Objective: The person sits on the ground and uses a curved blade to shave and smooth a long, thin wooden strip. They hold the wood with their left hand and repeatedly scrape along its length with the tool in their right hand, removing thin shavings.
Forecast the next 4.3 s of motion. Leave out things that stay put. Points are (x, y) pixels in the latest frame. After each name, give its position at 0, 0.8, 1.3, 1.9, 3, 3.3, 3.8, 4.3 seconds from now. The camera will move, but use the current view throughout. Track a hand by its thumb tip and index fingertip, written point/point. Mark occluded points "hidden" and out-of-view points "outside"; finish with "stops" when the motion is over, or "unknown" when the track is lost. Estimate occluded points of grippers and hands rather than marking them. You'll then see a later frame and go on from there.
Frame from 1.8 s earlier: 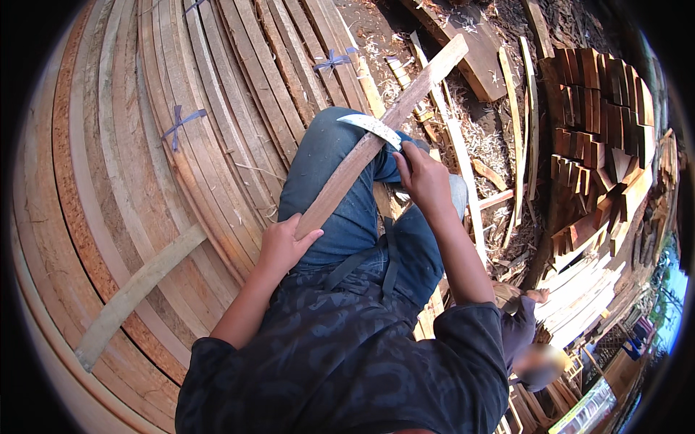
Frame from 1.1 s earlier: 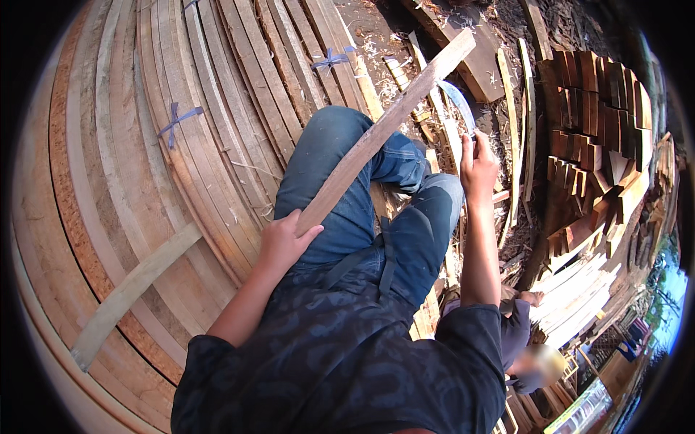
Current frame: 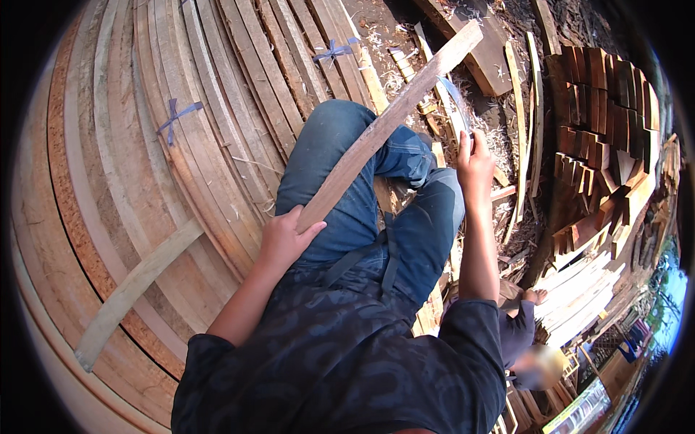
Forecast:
curved knife: (460, 107) (475, 103) (414, 100) (399, 111) (460, 53) (412, 89) (464, 60) (535, 76)
right hand: (459, 133)/(463, 135) (478, 126)/(482, 136) (429, 114)/(445, 120) (419, 118)/(437, 122) (469, 69)/(483, 81) (428, 100)/(445, 107) (470, 74)/(483, 85) (534, 90)/(537, 100)

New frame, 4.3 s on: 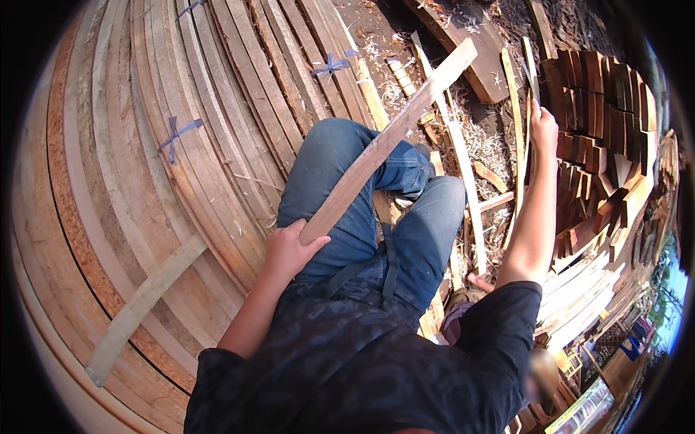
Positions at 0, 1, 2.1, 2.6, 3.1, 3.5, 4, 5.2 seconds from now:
long thin wooden strip: (367, 163) (376, 185) (345, 167) (359, 157) (324, 167) (328, 172) (329, 178) (351, 167)
curved knife: (533, 87) (492, 117) (421, 80) (430, 80) (353, 141) (359, 126) (371, 106) (458, 51)
left hand: (331, 238)/(303, 237) (298, 279)/(278, 270) (319, 242)/(310, 227) (329, 243)/(327, 240) (324, 240)/(318, 245) (333, 238)/(323, 242) (336, 231)/(326, 237) (338, 234)/(329, 238)
right hand: (532, 101)/(535, 110) (447, 125)/(456, 135) (389, 103)/(402, 109) (396, 107)/(409, 115) (372, 154)/(394, 156) (373, 137)/(400, 135) (383, 119)/(406, 118) (468, 77)/(475, 104)

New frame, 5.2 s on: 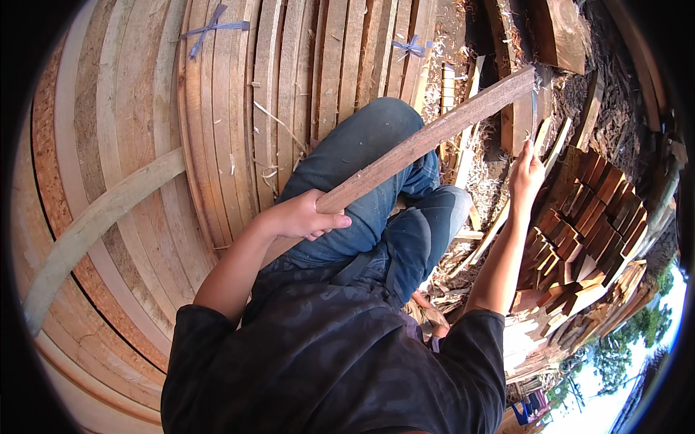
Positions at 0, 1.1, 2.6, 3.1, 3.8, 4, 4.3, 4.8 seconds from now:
long thin wooden strip: (393, 162) (374, 153) (381, 149) (385, 146) stops
curved knife: (534, 114) (408, 133) (477, 91) (527, 101) (453, 97) (483, 87) (435, 109) (439, 101)
right hand: (529, 140)/(518, 163) (421, 145)/(447, 164) (480, 106)/(492, 132) (528, 113)/(531, 138) (467, 109)/(483, 134) (488, 99)/(500, 128) (447, 120)/(471, 142) (452, 109)/(476, 129)

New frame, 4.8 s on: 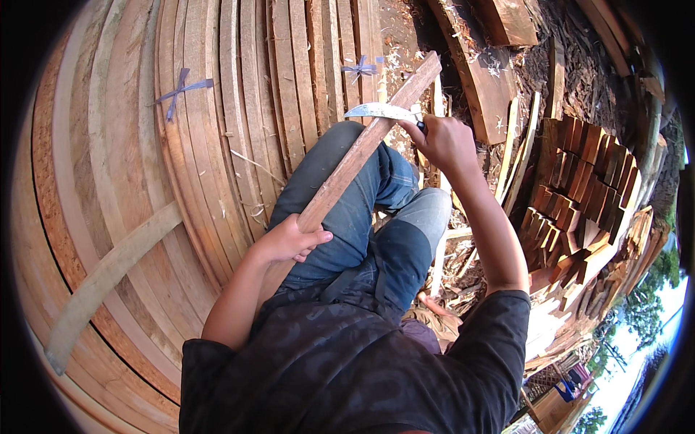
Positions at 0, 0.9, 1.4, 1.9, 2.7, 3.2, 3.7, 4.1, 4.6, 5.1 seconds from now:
long thin wooden strip: (350, 165) (344, 173) (332, 192) (342, 190) (342, 190) (337, 183) (338, 183) (338, 182) (339, 182) (348, 186)
curved knife: (395, 113) (409, 115) (389, 145) (467, 120) (444, 100) (407, 138) (422, 100) (407, 107) (471, 119) (451, 167)
left hand: (332, 236)/(318, 241) (321, 249)/(307, 247) (301, 272)/(292, 273) (307, 269)/(299, 267) (312, 268)/(302, 267) (310, 263)/(299, 266) (314, 260)/(302, 262) (313, 260)/(303, 259) (312, 256)/(301, 258) (312, 264)/(283, 251)
right hand: (408, 117)/(437, 130) (416, 128)/(440, 147) (398, 155)/(427, 168) (469, 137)/(475, 163) (458, 115)/(472, 135) (420, 154)/(440, 175) (422, 110)/(447, 128) (410, 124)/(435, 142) (473, 133)/(478, 155) (444, 182)/(433, 203)

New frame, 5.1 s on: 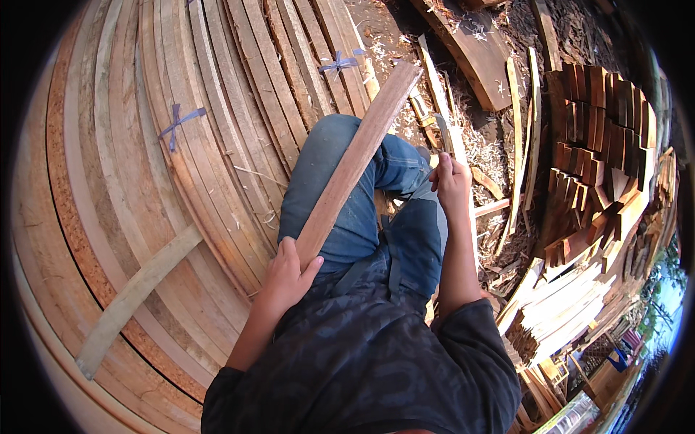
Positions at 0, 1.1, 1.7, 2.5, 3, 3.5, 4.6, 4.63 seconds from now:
long thin wooden strip: (345, 177) (352, 170) (352, 172) (349, 171) (351, 171) (348, 168) (340, 158) (340, 158)
curved knife: (445, 136) (460, 105) (454, 77) (432, 80) (419, 134) (458, 66) (422, 93) (422, 93)
left hand: (323, 257)/(295, 250) (314, 239)/(300, 240) (319, 239)/(302, 240) (317, 238)/(300, 239) (327, 249)/(300, 241) (324, 247)/(298, 238) (318, 237)/(298, 229) (318, 237)/(299, 228)
right hand: (441, 153)/(437, 177) (460, 119)/(474, 141) (462, 94)/(483, 113) (443, 92)/(466, 108) (426, 145)/(446, 161) (468, 87)/(479, 109) (422, 104)/(445, 110) (422, 104)/(445, 112)

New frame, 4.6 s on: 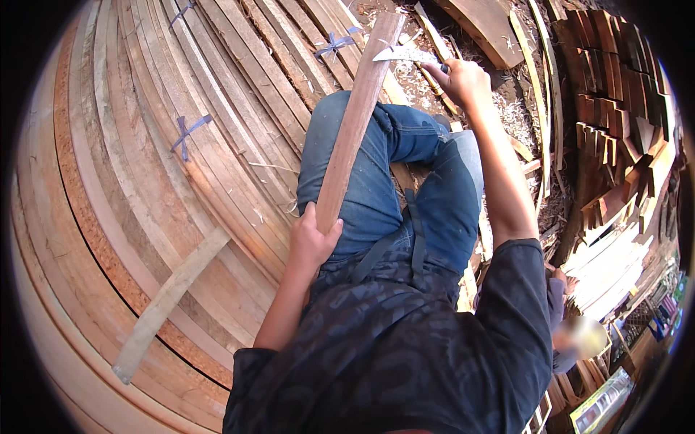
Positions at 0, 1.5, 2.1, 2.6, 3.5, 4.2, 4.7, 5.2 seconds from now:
long thin wooden strip: (350, 138) (348, 133) (357, 140) (359, 138) (359, 138) (363, 136) (353, 128) (326, 165)
curved knife: (419, 56) (448, 96) (388, 101) (398, 71) (388, 75) (407, 103) (431, 121) (403, 139)
left hand: (340, 220)/(320, 214) (338, 225)/(317, 222) (346, 215)/(333, 209) (351, 208)/(334, 205) (351, 207)/(334, 205) (352, 209)/(336, 210) (336, 204)/(313, 179) (318, 252)/(301, 235)
right hand: (422, 67)/(449, 71) (445, 109)/(442, 140) (395, 113)/(426, 127) (398, 79)/(432, 88) (394, 95)/(424, 100) (414, 123)/(423, 144) (418, 145)/(425, 156) (390, 164)/(397, 173)

